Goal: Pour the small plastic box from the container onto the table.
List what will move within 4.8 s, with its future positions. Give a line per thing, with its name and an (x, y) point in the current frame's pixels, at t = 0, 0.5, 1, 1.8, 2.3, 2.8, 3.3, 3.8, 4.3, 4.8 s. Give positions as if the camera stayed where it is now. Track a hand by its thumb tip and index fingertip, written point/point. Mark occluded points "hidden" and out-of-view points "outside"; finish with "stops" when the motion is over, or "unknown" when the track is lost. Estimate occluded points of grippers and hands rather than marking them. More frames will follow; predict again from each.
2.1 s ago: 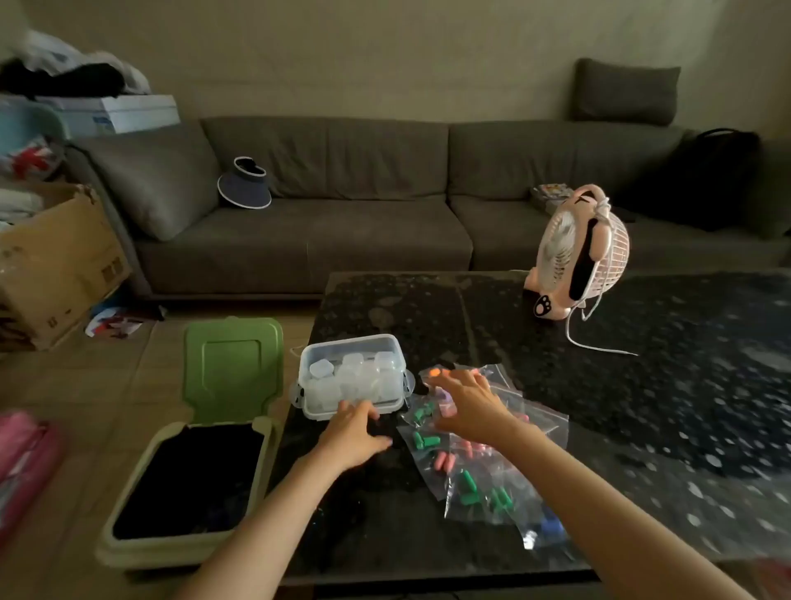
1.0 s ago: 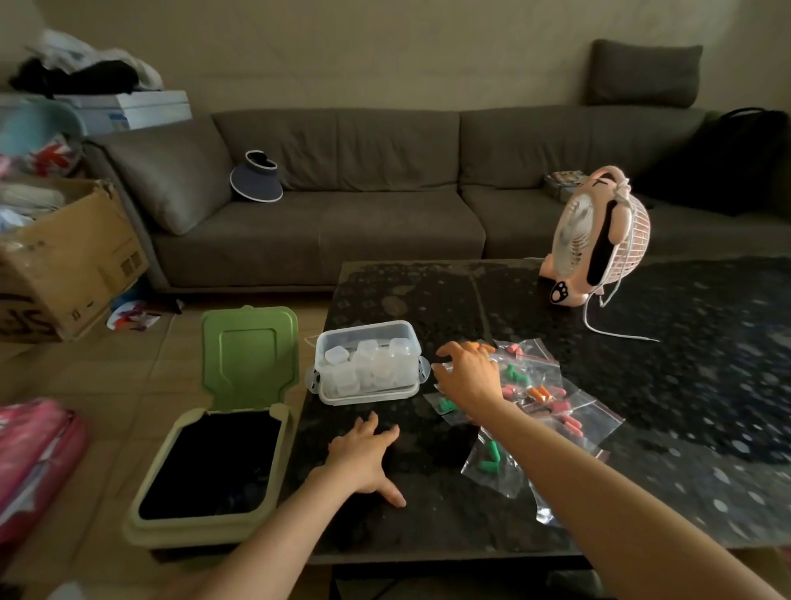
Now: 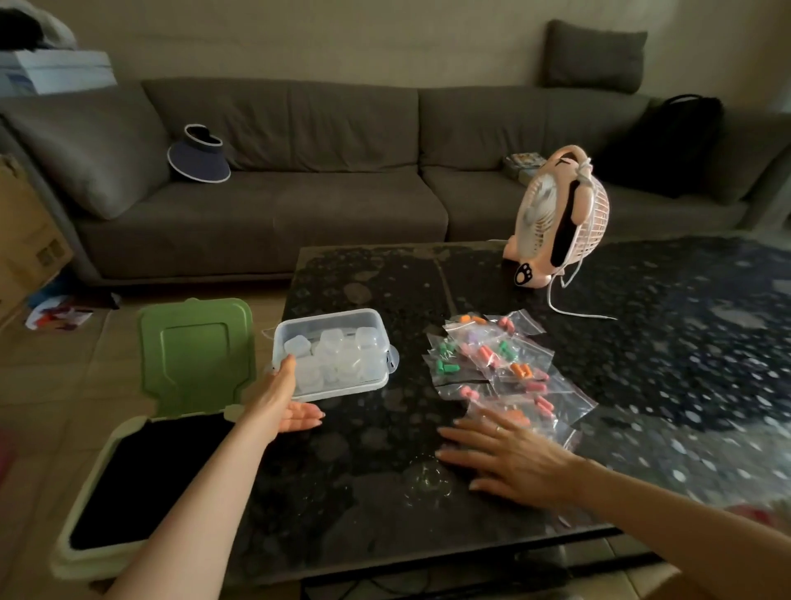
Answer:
clear plastic container: (332, 354) (351, 348) (379, 356) (375, 373) (376, 362) (385, 336) (349, 342) (350, 340) (360, 337) (359, 340)
pile of small plastic boxes: (334, 359) (351, 354) (379, 357) (374, 385) (387, 410) (390, 406) (382, 403) (372, 412) stops
pile of bagged colorful earplugs: (507, 377) (517, 363) stops
left hand: (298, 353)/(287, 384) (318, 353)/(309, 361) (354, 387)/(331, 355) (410, 426)/(337, 387) (436, 450)/(352, 382) (432, 444)/(348, 382) (420, 433)/(346, 383) (331, 369)/(294, 360) (337, 377)/(312, 357) (330, 365)/(302, 351)
right hand: (468, 479)/(441, 447) (413, 334)/(413, 333) (430, 368)/(438, 351) (422, 421)/(419, 364) (414, 402)/(427, 348) (421, 374)/(430, 330) (397, 337)/(391, 346) (391, 358)/(392, 340) (402, 375)/(404, 353) (421, 367)/(421, 346)

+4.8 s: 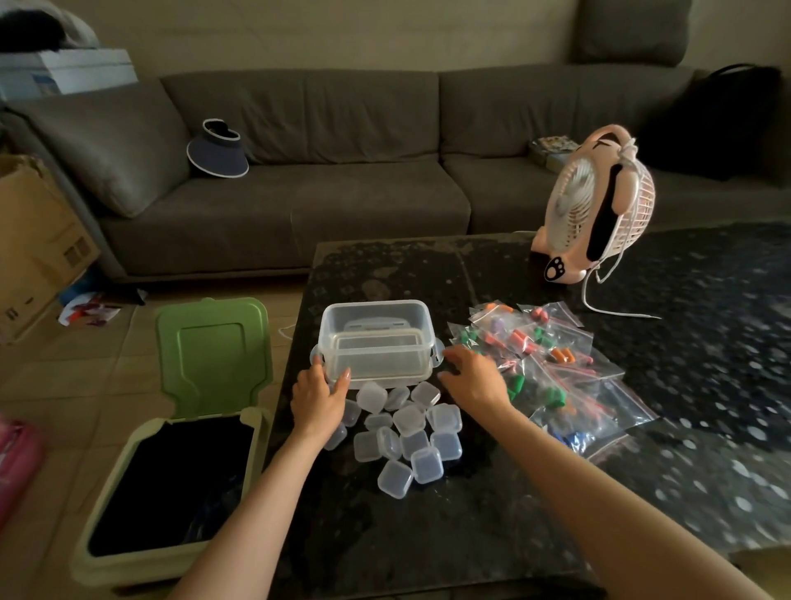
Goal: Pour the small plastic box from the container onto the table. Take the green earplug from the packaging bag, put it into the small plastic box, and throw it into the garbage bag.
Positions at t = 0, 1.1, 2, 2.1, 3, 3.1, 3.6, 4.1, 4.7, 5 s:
small clear zip bag: (518, 388) (427, 466) (413, 502) (412, 506) (403, 541) (408, 542) (491, 500) (523, 475) (508, 447) (508, 444)
pair of green earplugs: (515, 386) (418, 465) (408, 500) (406, 505) (401, 550) (406, 546) (491, 508) (526, 471) (496, 453) (496, 454)
left hand: (347, 370)/(317, 354) (436, 431)/(434, 415) (426, 452)/(394, 454) (425, 460)/(393, 458) (400, 468)/(390, 480) (410, 468)/(397, 481) (454, 452)/(456, 464) (482, 455)/(491, 465) (468, 443)/(480, 464) (466, 443)/(478, 463)
right hand: (444, 372)/(444, 349) (443, 419)/(436, 416) (425, 460)/(416, 440) (425, 471)/(414, 453) (419, 479)/(430, 480) (425, 473)/(431, 473) (484, 455)/(484, 443) (555, 482)/(547, 465) (531, 423)/(531, 423) (516, 432)/(523, 428)

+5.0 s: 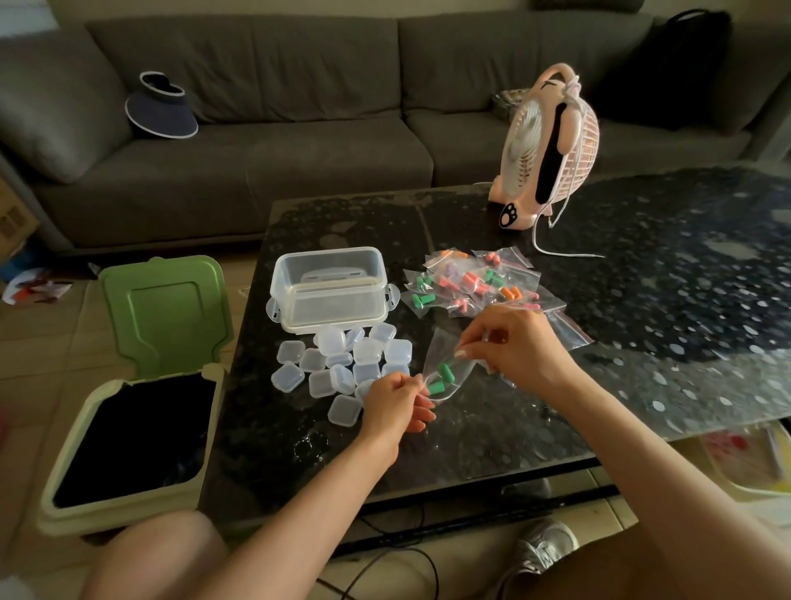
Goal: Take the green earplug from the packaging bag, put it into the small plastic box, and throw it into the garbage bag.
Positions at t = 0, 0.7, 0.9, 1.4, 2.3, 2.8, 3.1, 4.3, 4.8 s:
small clear zip bag: (447, 365) (448, 351) (436, 339) (325, 360) (269, 395) stops
pair of green earplugs: (441, 379) (432, 390) (432, 390) (432, 390) (432, 390) (432, 390) (427, 392) (381, 358) (380, 356)
small clear plastic box: hidden hidden hidden (396, 350) (360, 367) (366, 365) (373, 372) (364, 359) (362, 356)
left hand: (416, 373)/(426, 390) (407, 359)/(416, 375) (398, 371)/(391, 364) (304, 355)/(308, 357) (384, 381)/(360, 347) (388, 382)/(369, 356) (398, 393)/(377, 361) (375, 373)/(354, 343) (375, 364)/(352, 338)
right hand: (456, 354)/(462, 350) (462, 334)/(462, 328) (456, 324)/(452, 321) (400, 345)/(394, 315) (352, 367)/(348, 338) (418, 374)/(416, 349) (423, 405)/(422, 383) (370, 374)/(370, 355) (370, 365)/(372, 354)

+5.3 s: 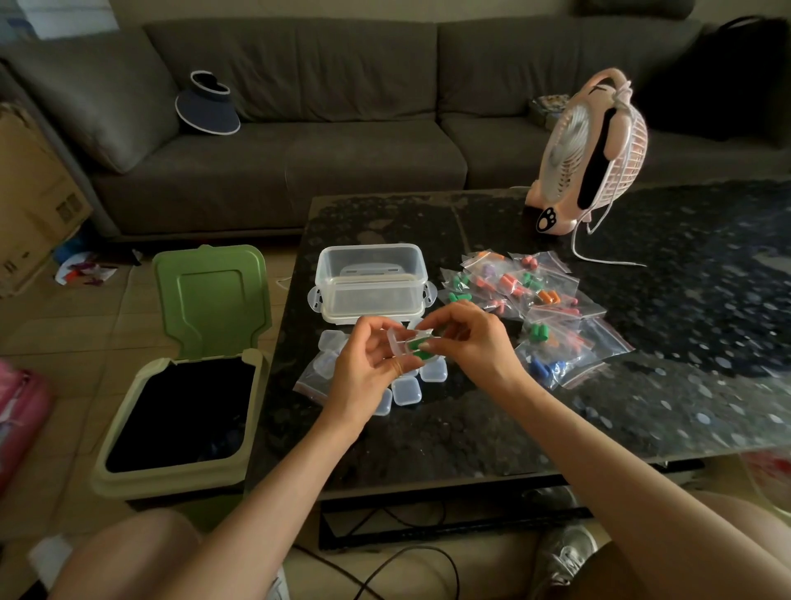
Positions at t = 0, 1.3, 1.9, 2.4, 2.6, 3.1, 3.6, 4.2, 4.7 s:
small clear zip bag: (316, 377) (331, 387) (199, 400) hidden hidden hidden hidden hidden hidden
small clear zip bag: (544, 336) (544, 336) (544, 336) (540, 333) (539, 331) (496, 327) (389, 390) (391, 399) (372, 410)
pair of green earplugs: (420, 348) (375, 277) stops
pair of green earplugs: (539, 332) (539, 332) (539, 332) (534, 332) (532, 333) (489, 328) (377, 399) (381, 413) (365, 428)
small clear plastic box: (410, 345) (375, 277) stops
left hand: (422, 356)/(400, 327) (324, 373)/(300, 352) (213, 405)/(208, 404) (297, 359)/(293, 347) (331, 355)/(333, 342) (388, 376)/(394, 378) (393, 354)/(398, 350) (385, 355)/(384, 360) (385, 353)/(367, 365)
right hand: (418, 344)/(420, 331) (387, 278)/(388, 267) (405, 329)/(400, 327) (494, 361)/(515, 308) (513, 366)/(520, 348) (511, 336)/(499, 328) (410, 377)/(407, 351) (401, 363)/(397, 342) (399, 374)/(396, 367)

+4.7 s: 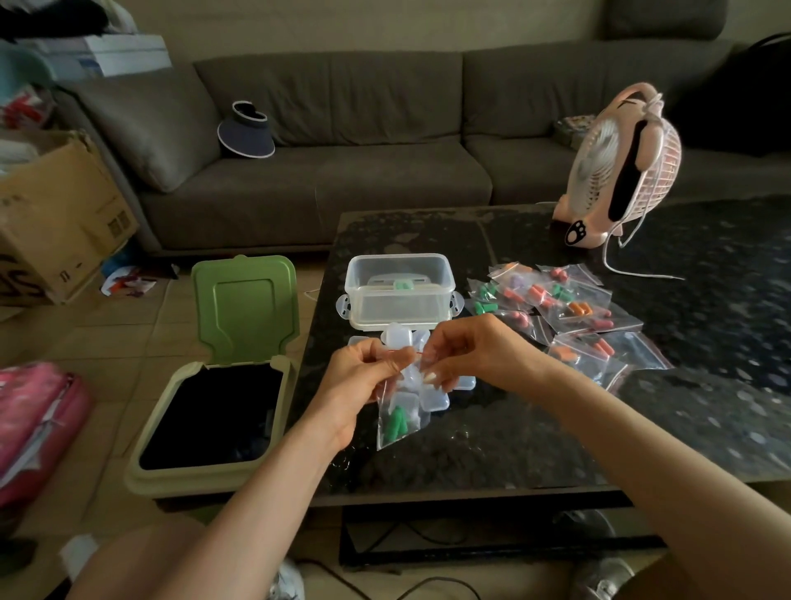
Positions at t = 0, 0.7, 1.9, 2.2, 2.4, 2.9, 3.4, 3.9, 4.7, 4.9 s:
small clear zip bag: (403, 407) (417, 427) (369, 389) (370, 394) (370, 391) (373, 389) (371, 390) (369, 397) (393, 375) (392, 357)
pair of green earplugs: (395, 424) (409, 442) (372, 375) (369, 397) (372, 390) (381, 375) (377, 377) (366, 402) (362, 422) (359, 415)
left hand: (416, 353)/(397, 365) (407, 365)/(401, 374) (357, 380)/(352, 412) (356, 380)/(350, 415) (354, 378)/(351, 413) (355, 378)/(354, 411) (353, 377)/(351, 410) (352, 376)/(350, 407) (372, 390)/(348, 394) (395, 429)/(359, 394)
right hand: (428, 376)/(426, 368) (421, 391)/(420, 394) (392, 367)/(394, 365) (381, 380)/(380, 356) (390, 368)/(388, 353) (421, 378)/(402, 361) (394, 380)/(396, 376) (384, 373)/(382, 363) (416, 334)/(417, 338) (426, 349)/(427, 340)

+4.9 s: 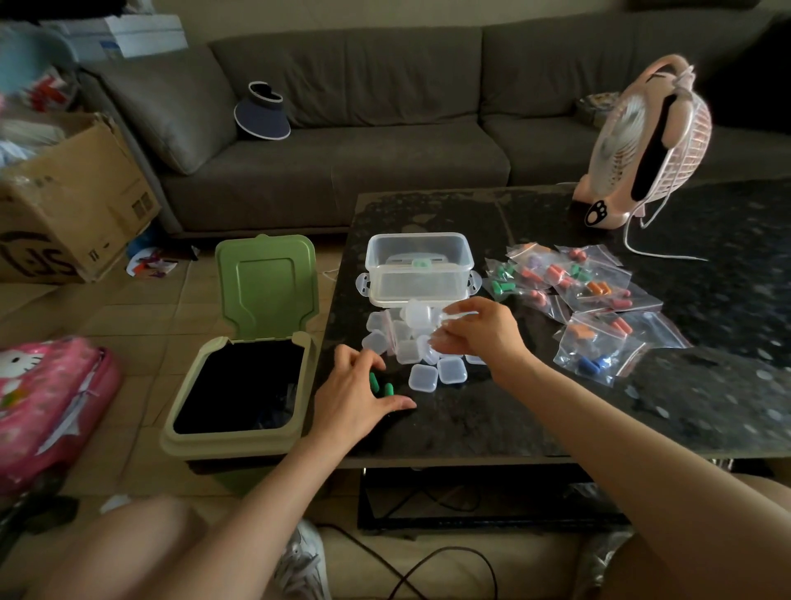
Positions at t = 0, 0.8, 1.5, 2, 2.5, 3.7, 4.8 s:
pair of green earplugs: (381, 386) hidden hidden (386, 368) (384, 355) (422, 323) (418, 338)
small clear plastic box: (423, 377) (421, 363) (414, 358) (416, 348) (429, 338) (398, 334) (406, 335)
left hand: (415, 400)/(380, 366) (402, 346)/(404, 373) (421, 349)/(420, 364) (387, 322)/(401, 340) (373, 320)/(396, 331) (414, 342)/(394, 332) (420, 347)/(407, 323)
right hand: (445, 324)/(446, 316) (417, 368)/(411, 340) (404, 370)/(404, 335) (405, 354)/(430, 329) (409, 345)/(426, 324) (430, 325)/(431, 319) (427, 334)/(418, 328)

